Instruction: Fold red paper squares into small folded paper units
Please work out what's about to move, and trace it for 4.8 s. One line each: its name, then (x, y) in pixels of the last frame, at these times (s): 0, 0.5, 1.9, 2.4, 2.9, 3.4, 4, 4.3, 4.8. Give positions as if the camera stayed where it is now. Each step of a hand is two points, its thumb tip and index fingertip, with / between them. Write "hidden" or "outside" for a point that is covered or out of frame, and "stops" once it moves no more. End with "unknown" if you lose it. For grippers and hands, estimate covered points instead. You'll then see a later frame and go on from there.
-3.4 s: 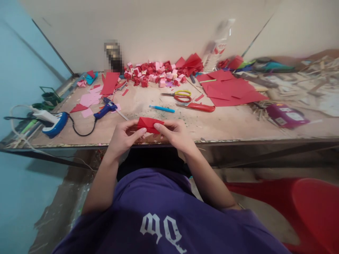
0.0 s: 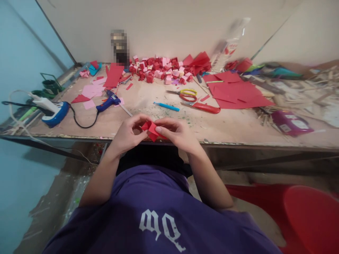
folded red paper: (151, 131) (153, 131) (149, 128) (151, 130) (154, 137) (157, 148) (157, 149) (155, 146) (150, 134)
left hand: (152, 131)/(152, 124) (154, 132)/(154, 122) (146, 117)/(148, 123) (150, 121)/(151, 126) (154, 127)/(155, 132) (154, 135)/(155, 136) (153, 135)/(154, 137) (155, 134)/(154, 137) (148, 121)/(147, 126)
right hand: (154, 129)/(152, 127) (155, 124)/(154, 129) (152, 132)/(152, 134) (152, 131)/(152, 134) (152, 132)/(153, 135) (153, 141)/(154, 145) (154, 142)/(156, 146) (152, 139)/(153, 143) (152, 136)/(153, 140)

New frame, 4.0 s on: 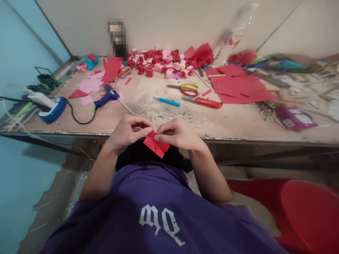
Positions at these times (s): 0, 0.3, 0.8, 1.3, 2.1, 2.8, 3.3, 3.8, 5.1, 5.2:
folded red paper: (157, 145) (155, 142) (150, 130) (152, 126) (155, 129) (155, 132) (157, 138) (157, 140) (149, 126) (150, 125)
left hand: (153, 131)/(154, 132) (155, 129)/(155, 132) (148, 116)/(146, 122) (151, 116)/(150, 122) (154, 118)/(152, 124) (154, 122)/(151, 127) (157, 129)/(156, 135) (158, 130)/(157, 135) (146, 112)/(144, 119) (146, 113)/(145, 119)
right hand: (154, 138)/(156, 142) (152, 135)/(153, 139) (152, 131)/(153, 136) (153, 127)/(156, 135) (154, 124)/(154, 130) (154, 127)/(154, 132) (156, 125)/(155, 131) (157, 125)/(157, 131) stops

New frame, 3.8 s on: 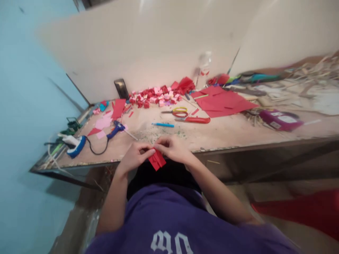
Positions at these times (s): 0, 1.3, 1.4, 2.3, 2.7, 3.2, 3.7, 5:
folded red paper: (156, 159) (147, 148) (148, 147) (151, 142) (149, 143) (152, 144) (155, 148) (152, 146)
left hand: (155, 151)/(156, 155) (143, 138)/(144, 144) (144, 139)/(144, 144) (149, 142)/(147, 135) (144, 136)/(144, 141) (146, 139)/(144, 138) (148, 142)/(148, 140) (147, 142)/(147, 137)
right hand: (153, 146)/(155, 151) (153, 145)/(154, 152) (154, 145)/(155, 152) (151, 142)/(153, 141) (152, 148)/(152, 143) (155, 142)/(155, 144) (153, 141)/(154, 144) (155, 143)/(151, 138)

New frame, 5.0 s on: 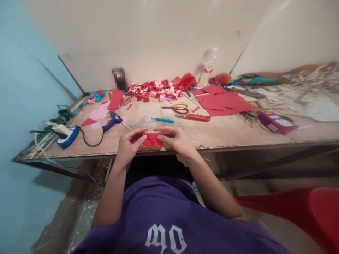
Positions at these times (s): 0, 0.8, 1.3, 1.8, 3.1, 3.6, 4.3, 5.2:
folded red paper: (153, 140) (153, 140) (153, 139) (154, 134) (153, 135) (151, 139) (149, 131) (154, 129)
left hand: (148, 135)/(148, 130) (148, 135)/(149, 137) (148, 133)/(144, 130) (148, 135)/(144, 137) (147, 134)/(145, 134) (144, 131)/(142, 132) (144, 130)/(142, 129) (150, 130)/(144, 127)
right hand: (156, 137)/(152, 131) (155, 140)/(151, 130) (156, 139)/(152, 134) (156, 134)/(157, 132) (156, 133)/(158, 135) (155, 135)/(154, 138) (159, 128)/(161, 131) (160, 129)/(158, 126)

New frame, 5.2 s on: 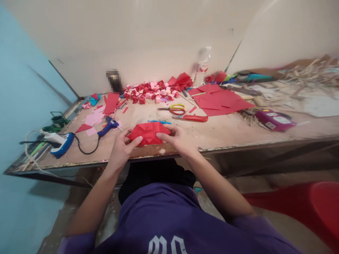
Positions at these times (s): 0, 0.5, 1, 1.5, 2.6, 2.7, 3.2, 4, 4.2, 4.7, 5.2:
folded red paper: (149, 133) (149, 124) (151, 119) (142, 116) (139, 116) (139, 117) (139, 117) (139, 117) stops
left hand: (145, 136)/(139, 132) (145, 125)/(141, 129) (146, 117)/(145, 119) (142, 113)/(142, 116) (137, 115)/(138, 115) (138, 115)/(138, 114) (135, 115)/(137, 112) (136, 115)/(136, 118) stops
right hand: (155, 134)/(154, 130) (154, 124)/(160, 126) (155, 118)/(155, 119) (145, 112)/(144, 115) (139, 113)/(139, 114) (139, 112)/(139, 113) (141, 110)/(139, 113) (141, 114)/(142, 115) (141, 112)/(143, 115) (139, 116)/(141, 120) (140, 115)/(141, 120)

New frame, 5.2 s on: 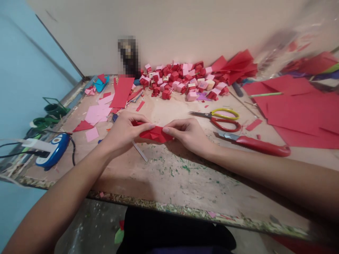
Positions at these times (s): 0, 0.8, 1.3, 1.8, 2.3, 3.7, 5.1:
folded red paper: (156, 134) (154, 132) (158, 120) (154, 123) (158, 129) (159, 131) (159, 137)
left hand: (155, 126)/(153, 132) (151, 119)/(147, 120) (162, 125)/(156, 121) (154, 126)/(154, 124) (156, 128)/(154, 127) (159, 129)/(156, 129) (155, 132)/(147, 141)
right hand: (161, 129)/(162, 136) (162, 130)/(162, 134) (164, 123)/(166, 126) (169, 115)/(162, 124) (162, 127)/(164, 129) (161, 130)/(160, 130) (161, 130)/(161, 136)

